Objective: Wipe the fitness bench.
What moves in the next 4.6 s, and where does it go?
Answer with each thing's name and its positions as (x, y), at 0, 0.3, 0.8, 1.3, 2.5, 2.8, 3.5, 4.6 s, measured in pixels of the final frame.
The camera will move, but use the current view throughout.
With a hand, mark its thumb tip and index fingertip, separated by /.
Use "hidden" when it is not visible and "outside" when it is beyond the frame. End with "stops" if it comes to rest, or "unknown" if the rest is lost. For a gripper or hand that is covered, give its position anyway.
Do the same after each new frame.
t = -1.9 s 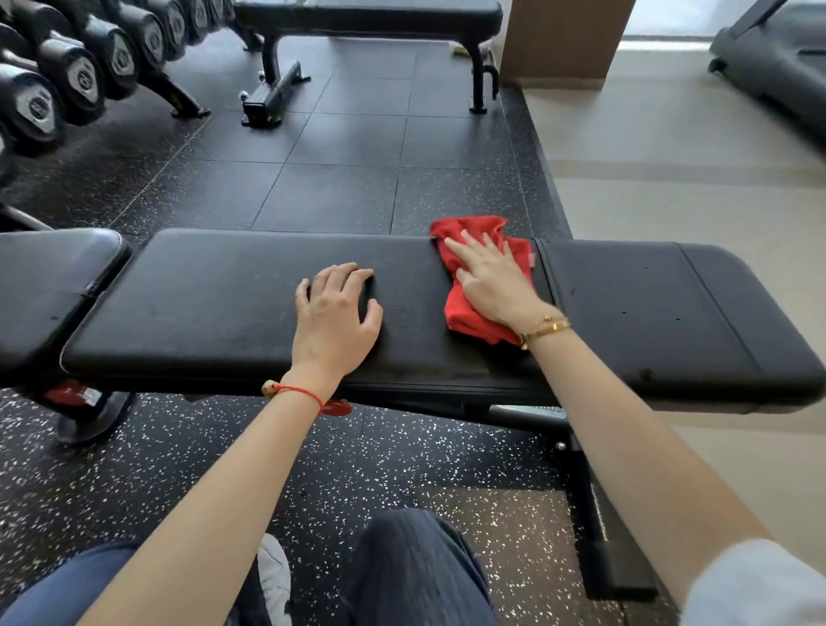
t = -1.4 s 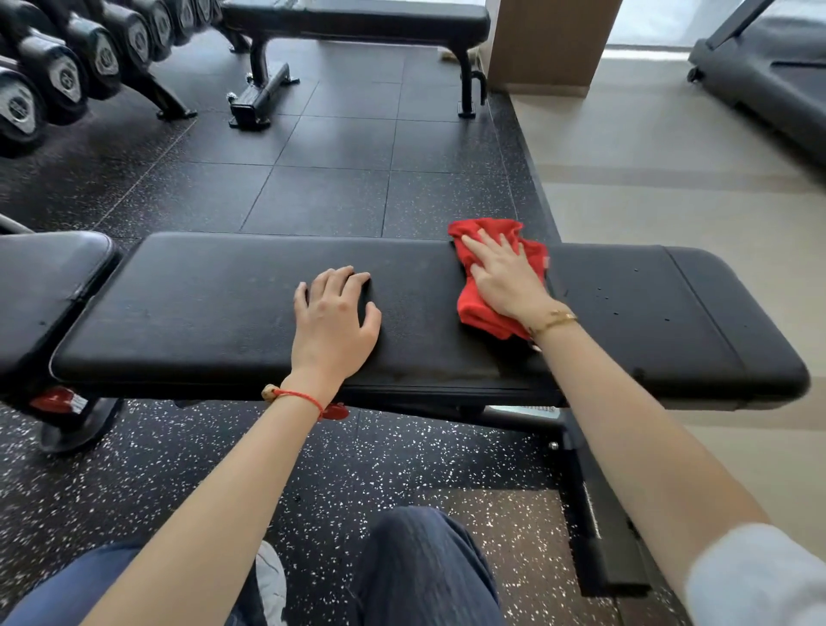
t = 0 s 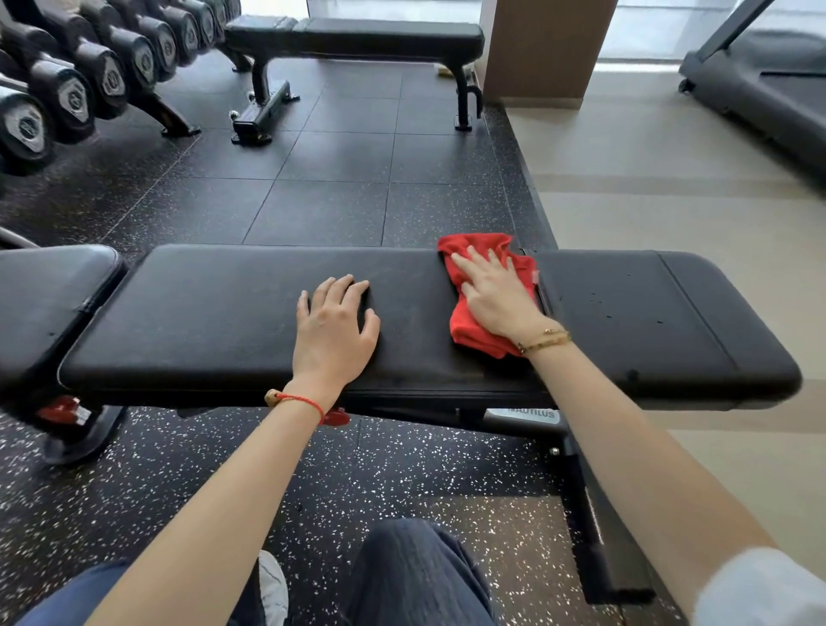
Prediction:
red cleaning cloth: (488, 294) (507, 349) (474, 324) (589, 302) (657, 304) (604, 348) (682, 338) (553, 356)
left hand: (368, 309)/(360, 281) (367, 309)/(361, 281) (367, 311)/(362, 286) (466, 311)/(463, 288) (490, 322)/(483, 293) (488, 322)/(483, 293) (489, 325)/(483, 296) (445, 325)/(443, 300)
right hand: (467, 280)/(457, 248) (491, 332)/(469, 294) (453, 312)/(437, 276) (574, 284)/(568, 252) (640, 288)/(630, 258) (588, 331)/(572, 292) (663, 314)/(652, 280) (540, 340)/(520, 302)

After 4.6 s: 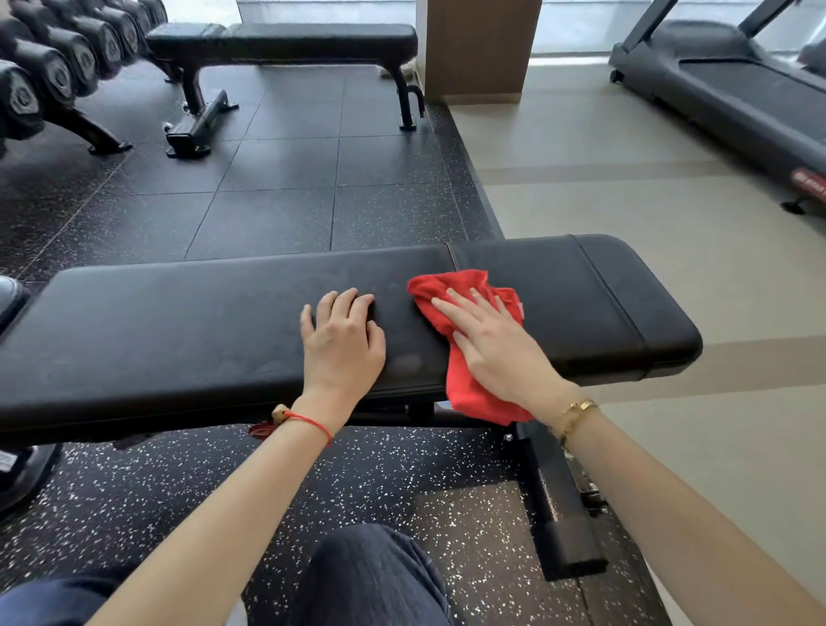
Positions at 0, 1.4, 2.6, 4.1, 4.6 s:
red cleaning cloth: (472, 345) (550, 311) (579, 326) (598, 293) (619, 318)
left hand: (367, 325)/(365, 300) (370, 327)/(365, 299) (471, 307)/(459, 281) stops
right hand: (459, 330)/(437, 294) (533, 291)/(526, 261) (565, 310)/(544, 275) (581, 277)/(563, 247) (606, 298)/(589, 265)

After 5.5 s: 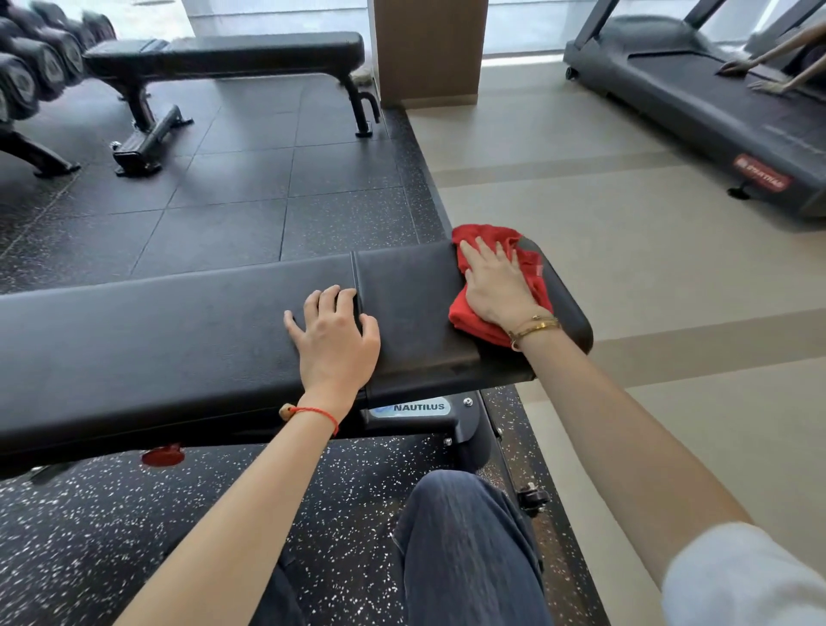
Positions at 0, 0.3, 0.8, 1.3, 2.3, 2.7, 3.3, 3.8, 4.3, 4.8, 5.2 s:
red cleaning cloth: (498, 284) (478, 319) (411, 337) (379, 328) (413, 308) (358, 345) (389, 318) (453, 301) (517, 286) (536, 325) (513, 264)
left hand: (363, 317)/(353, 294) (351, 321)/(340, 293) (302, 333)/(291, 308) (299, 334)/(290, 308) (256, 342)/(244, 315) (256, 342)/(243, 316) (256, 342)/(243, 316) (311, 335)/(298, 304) (379, 330)/(364, 301) stops
right hand: (472, 267)/(467, 236) (452, 299)/(438, 265) (387, 327)/(363, 293) (350, 316)/(329, 287) (388, 288)/(376, 262) (329, 332)/(307, 302) (362, 302)/(345, 275) (426, 283)/(418, 255) (501, 262)/(498, 239) (525, 300)/(511, 270) (502, 250)/(491, 227)

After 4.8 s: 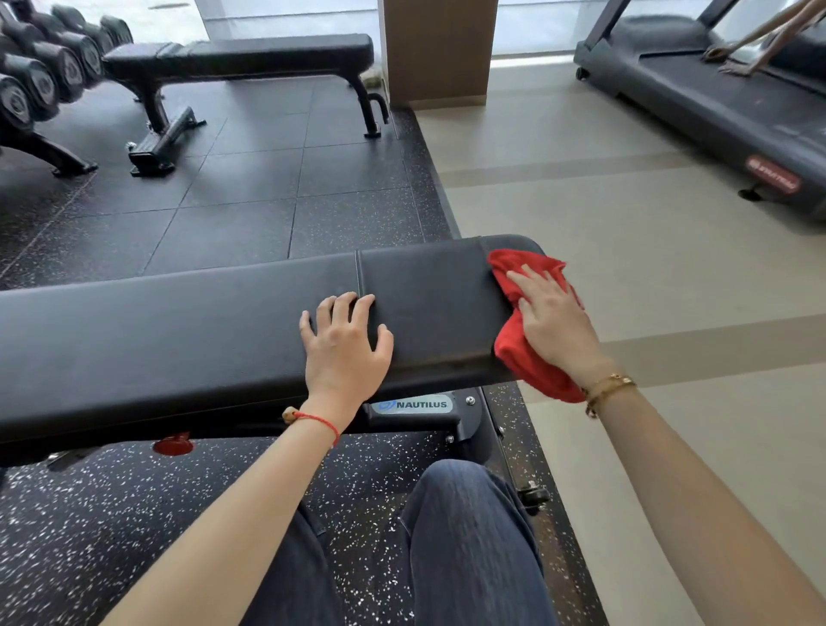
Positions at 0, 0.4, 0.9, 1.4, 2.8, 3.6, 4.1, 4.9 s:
red cleaning cloth: (536, 324) (515, 264) (522, 280) (516, 324) (364, 304) (315, 290) (349, 329) (364, 293)
left hand: (379, 328)/(366, 300) (380, 327)/(367, 300) (380, 327)/(367, 301) (380, 328)/(366, 301) (202, 343)/(195, 316) (189, 345)/(188, 322) stops
right hand: (524, 300)/(512, 270) (503, 250)/(493, 228) (509, 258)/(502, 235) (502, 303)/(482, 272) (335, 289)/(320, 263) (282, 277)/(273, 252) (326, 309)/(312, 279) (338, 278)/(331, 251)

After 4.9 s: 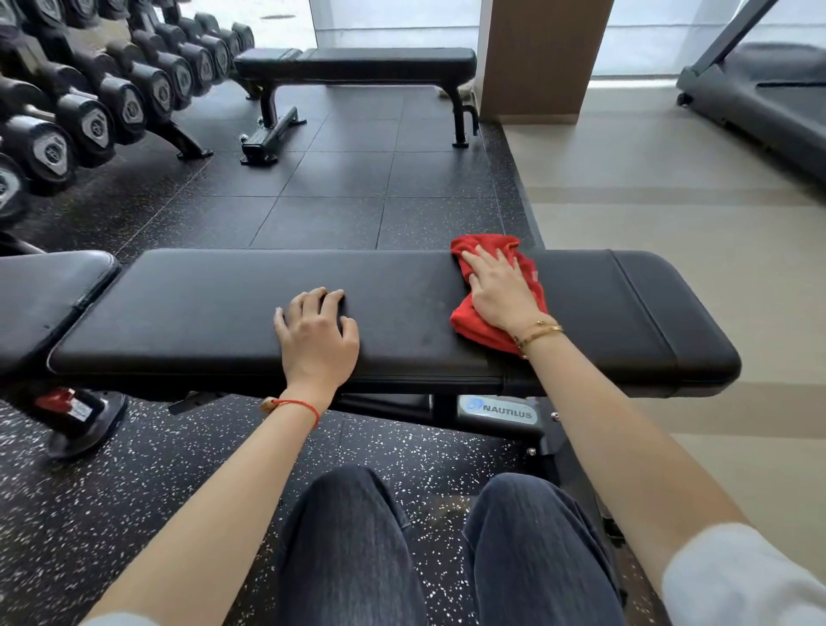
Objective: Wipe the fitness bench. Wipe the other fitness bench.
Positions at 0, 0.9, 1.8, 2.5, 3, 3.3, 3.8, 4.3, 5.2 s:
red cleaning cloth: (496, 292) (406, 318) (413, 324) (423, 302) hidden hidden hidden outside outside
right hand: (475, 273)/(468, 247) (369, 306)/(361, 277) (422, 310)/(428, 291) (428, 285)/(435, 263) unknown

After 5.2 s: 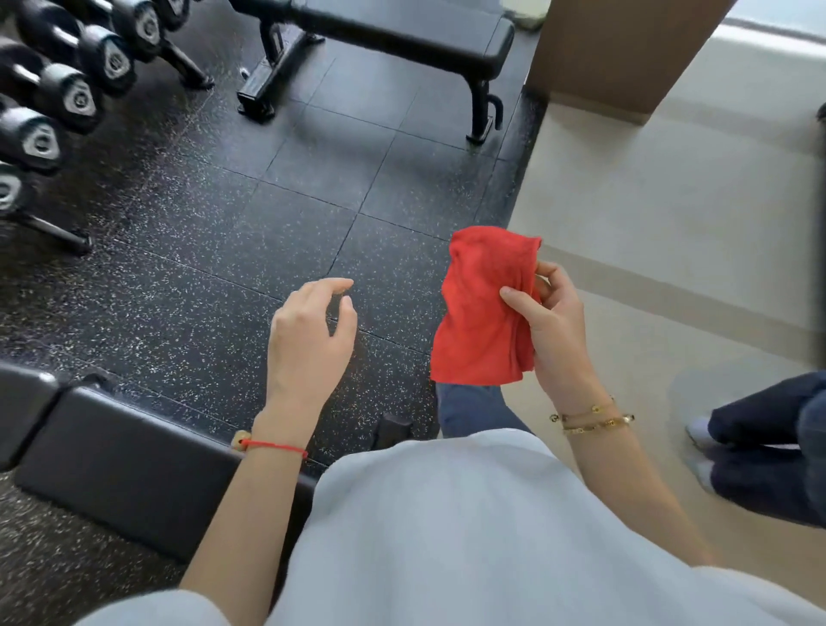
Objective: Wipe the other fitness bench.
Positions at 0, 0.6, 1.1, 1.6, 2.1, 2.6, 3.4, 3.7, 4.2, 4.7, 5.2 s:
red cleaning cloth: (485, 306) (505, 49) outside outside outside outside (476, 30) (475, 32) (476, 41) (470, 40) (478, 41)
left hand: (342, 302)/(348, 284) (403, 27)/(404, 21) outside outside outside outside (443, 24)/(446, 19) stops
right hand: (499, 292)/(515, 269) (516, 30)/(527, 10) outside outside outside outside (478, 18)/(483, 6) (478, 13)/(490, 11) (469, 39)/(470, 21) (462, 37)/(463, 19) (471, 37)/(472, 19)

